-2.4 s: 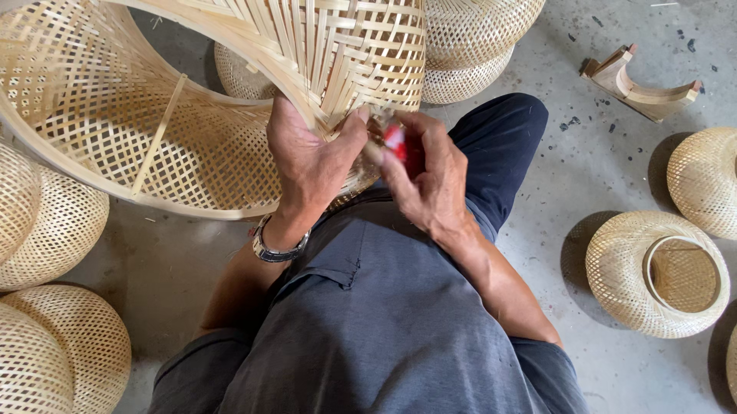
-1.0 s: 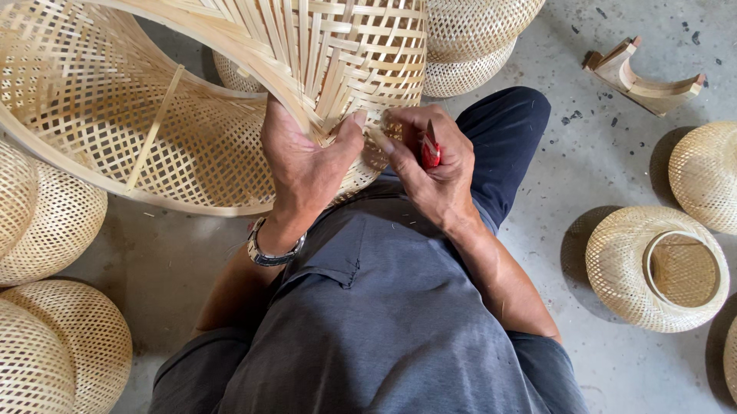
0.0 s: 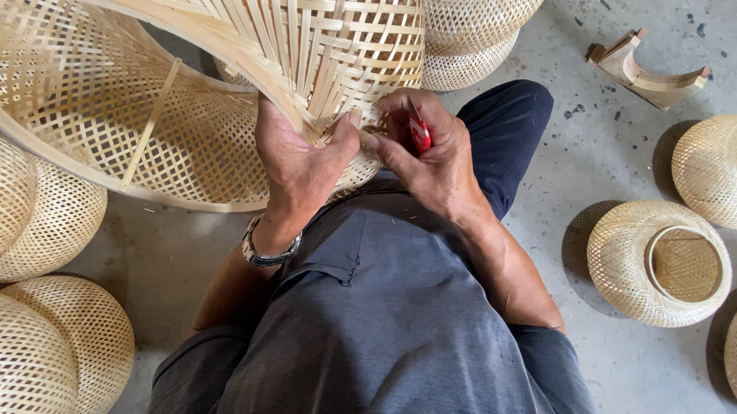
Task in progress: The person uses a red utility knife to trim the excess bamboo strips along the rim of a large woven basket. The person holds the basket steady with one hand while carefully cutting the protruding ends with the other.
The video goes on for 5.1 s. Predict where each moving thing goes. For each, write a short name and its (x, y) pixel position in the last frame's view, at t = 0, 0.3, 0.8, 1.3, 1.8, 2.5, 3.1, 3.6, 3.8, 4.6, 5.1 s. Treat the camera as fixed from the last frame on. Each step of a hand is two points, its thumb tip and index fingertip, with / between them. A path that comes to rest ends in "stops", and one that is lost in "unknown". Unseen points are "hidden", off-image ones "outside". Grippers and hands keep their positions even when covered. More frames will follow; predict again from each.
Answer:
large woven bamboo basket: (217, 106) (218, 106) (222, 102) (220, 104) (219, 105) (217, 105) (210, 111) (205, 115) stops
red knife with long handle: (420, 136) (422, 130) (419, 127) (418, 128) (412, 142) (378, 149) (435, 136) (393, 117) (384, 114) (396, 111) (398, 111)
left hand: (354, 117)/(309, 70) (355, 120)/(308, 72) (357, 118)/(300, 68) (356, 118)/(296, 69) (352, 115)/(294, 63) (349, 122)/(302, 68) (308, 81)/(285, 43) (311, 74)/(287, 42) (317, 84)/(294, 51) (318, 93)/(298, 59) (307, 90)/(287, 53)
right hand: (368, 143)/(384, 109) (369, 142)/(385, 112) (367, 142)/(383, 109) (366, 140)/(383, 108) (374, 141)/(376, 110) (380, 127)/(383, 102) (407, 122)/(436, 86) (385, 128)/(399, 76) (373, 129)/(406, 56) (381, 123)/(418, 50) (408, 98)/(420, 53)

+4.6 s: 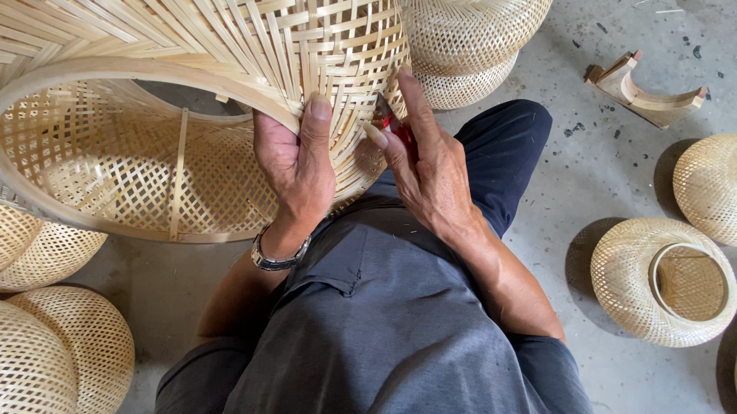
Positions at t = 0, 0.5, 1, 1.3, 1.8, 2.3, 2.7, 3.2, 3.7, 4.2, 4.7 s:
red knife with long handle: (393, 124) (394, 124) (395, 124) (427, 146) (462, 170) (411, 130) (396, 139) (388, 133) (385, 131) (386, 120) (391, 134)
left hand: (317, 109)/(298, 77) (307, 106)/(288, 72) (312, 111)/(293, 78) (311, 109)/(291, 74) (279, 96)/(259, 57) (304, 100)/(288, 61) (341, 110)/(309, 74) (347, 115)/(310, 77) (347, 115)/(314, 78) (352, 109)/(320, 80) (352, 115)/(321, 77)
right hand: (378, 135)/(412, 67) (403, 111)/(414, 70) (381, 132)/(405, 64) (380, 125)/(385, 81) (494, 74)/(502, 46) (406, 141)/(422, 92) (389, 152)/(401, 132) (381, 151)/(396, 120) (378, 149)/(395, 114) (380, 139)/(399, 106) (385, 152)/(398, 122)

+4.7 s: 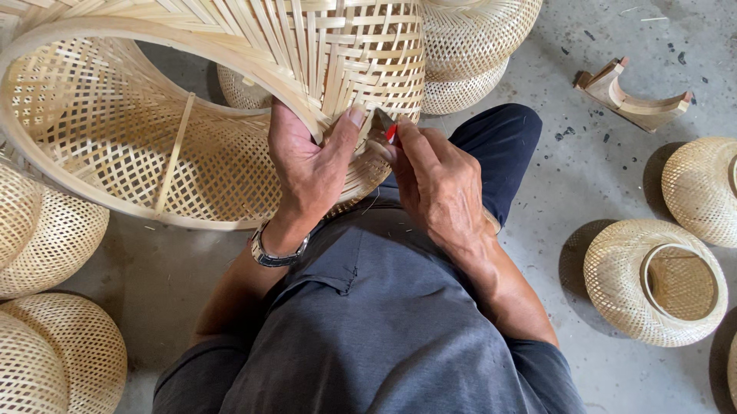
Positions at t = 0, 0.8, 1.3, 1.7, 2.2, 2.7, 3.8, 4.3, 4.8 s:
large woven bamboo basket: (219, 127) (223, 122) (221, 122) (219, 127) (203, 137) (204, 131) (205, 132) (221, 130) (216, 129)
red knife with long handle: (391, 132) (409, 150) (426, 141) (453, 124) (419, 123) (375, 120) (524, 151) (435, 96) (475, 134)
left hand: (354, 114)/(324, 76) (353, 115)/(324, 77) (354, 120)/(325, 75) (312, 121)/(322, 76) (334, 118)/(306, 61) (372, 130)/(345, 77) (371, 136)/(341, 69) (379, 139)/(356, 72) (373, 140)/(358, 76)
right hand: (386, 149)/(398, 121) (385, 155)/(401, 116) (383, 135)/(390, 111) (416, 118)/(429, 86) (452, 118)/(457, 76) (373, 143)/(348, 66) (498, 28)/(496, 12) (422, 111)/(463, 22) (395, 113)/(398, 50)

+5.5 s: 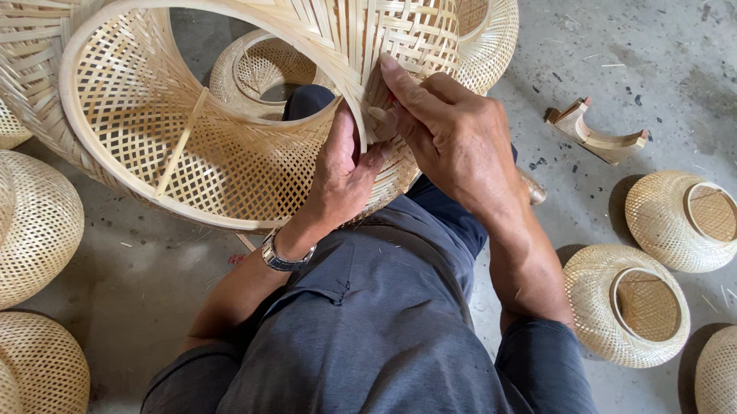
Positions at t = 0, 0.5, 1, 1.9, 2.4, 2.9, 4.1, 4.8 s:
red knife with long handle: (530, 187) (478, 144) (433, 106) (471, 89) (490, 80) (454, 72) (449, 69) (474, 163)
left hand: (387, 142)/(368, 86) (374, 123)/(355, 63) (384, 129)/(383, 76) (409, 131)/(395, 85) (406, 138)/(391, 89) (411, 142)/(396, 94) (410, 143)/(392, 91) (405, 138)/(390, 92)
right hand: (389, 114)/(390, 61) (474, 90)/(493, 67) (412, 117)/(458, 52) (438, 72)/(440, 32) (466, 78)/(505, 18) (434, 69)/(467, 4) (440, 71)/(446, 10) (456, 65)/(464, 33)

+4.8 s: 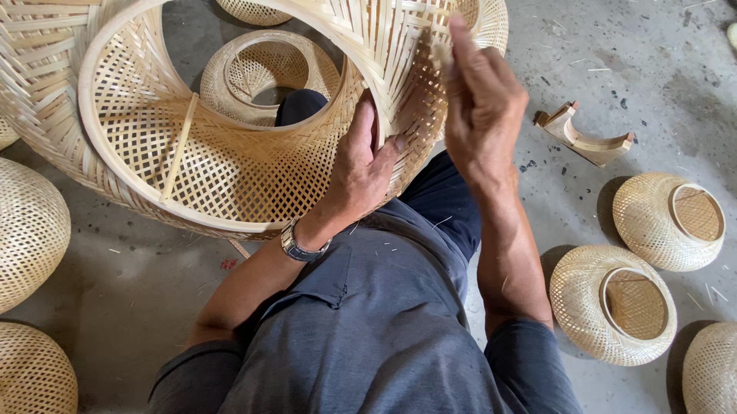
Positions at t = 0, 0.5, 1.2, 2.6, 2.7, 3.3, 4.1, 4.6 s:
large woven bamboo basket: (228, 136) (229, 132) (269, 109) (252, 112) (251, 111) stops
red knife with long handle: (467, 158) (478, 199) (461, 131) (447, 140) (445, 139) (444, 142) stops
left hand: (399, 134)/(384, 89) (387, 119)/(370, 65) (364, 77)/(365, 15) (359, 104)/(355, 90) (356, 94)/(350, 94) (362, 101)/(352, 87) (352, 92)/(347, 94) (360, 95)/(343, 94)
right hand: (448, 62)/(455, 30) (461, 100)/(453, 116) (445, 122)/(445, 103) (430, 133)/(438, 104) (429, 134)/(439, 104) (429, 134)/(431, 116) (425, 142)/(431, 119) (437, 151)/(449, 115)

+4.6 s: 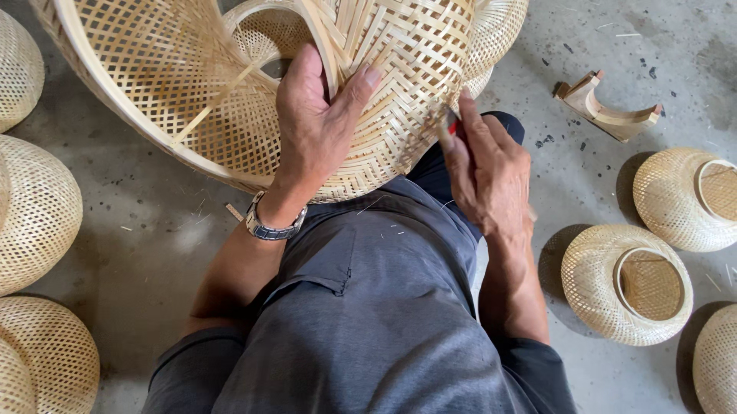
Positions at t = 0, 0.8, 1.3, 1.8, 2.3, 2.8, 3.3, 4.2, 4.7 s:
red knife with long handle: (455, 128) (442, 125) (498, 207) (450, 125) (444, 123) (445, 122) (572, 207) (483, 133) (470, 228)
left hand: (372, 73)/(353, 72) (379, 79)/(363, 71) (377, 83)/(358, 81) (373, 83)/(359, 76) (380, 86)/(364, 77) (382, 82)/(365, 62) (381, 82)/(365, 70) (321, 65)/(339, 76) (354, 92)/(358, 40)
right hand: (453, 135)/(468, 95) (421, 135)/(465, 69) (393, 150)/(388, 114) (432, 134)/(471, 71) (429, 140)/(457, 58) (433, 142)/(452, 46) (423, 145)/(420, 82) (475, 122)/(488, 102) (453, 136)/(448, 115)

